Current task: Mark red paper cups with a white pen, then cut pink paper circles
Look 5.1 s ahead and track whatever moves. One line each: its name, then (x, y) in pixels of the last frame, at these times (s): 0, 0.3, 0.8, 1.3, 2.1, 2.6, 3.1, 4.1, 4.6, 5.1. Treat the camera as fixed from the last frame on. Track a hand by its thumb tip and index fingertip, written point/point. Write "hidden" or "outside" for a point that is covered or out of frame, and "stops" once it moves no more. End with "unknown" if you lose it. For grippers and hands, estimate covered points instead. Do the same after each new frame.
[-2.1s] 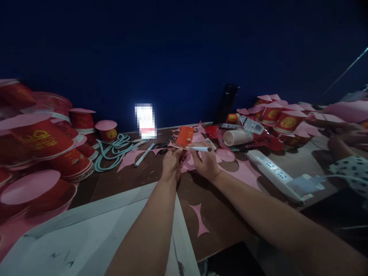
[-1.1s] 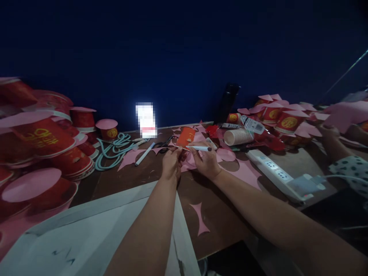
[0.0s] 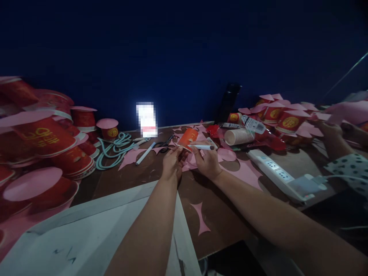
white pen: (201, 146) (201, 147) (205, 145) (200, 147) (203, 147) (200, 148) (200, 148) (205, 150) (209, 145) (211, 146)
left hand: (183, 146)/(180, 146) (183, 147)/(180, 146) (181, 147)/(180, 146) (181, 147)/(179, 146) (181, 146)/(180, 145) (182, 147)/(179, 146) (183, 146)/(180, 146) (179, 145)/(177, 145) (180, 144)/(179, 143) (187, 144)/(187, 142)
right hand: (193, 149)/(190, 146) (193, 148)/(190, 146) (196, 147)/(193, 144) (192, 149)/(190, 146) (195, 148)/(192, 144) (192, 150)/(190, 146) (192, 149)/(188, 145) (197, 147)/(195, 142) (196, 141)/(198, 140) (198, 140)/(199, 141)

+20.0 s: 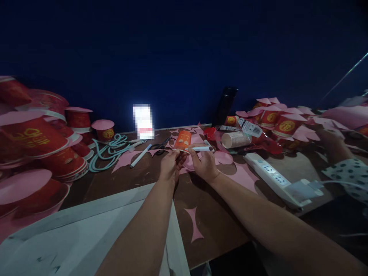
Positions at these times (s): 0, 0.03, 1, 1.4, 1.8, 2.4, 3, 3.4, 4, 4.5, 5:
white pen: (199, 149) (200, 149) (200, 152) (195, 155) (194, 155) (198, 155) (196, 155) stops

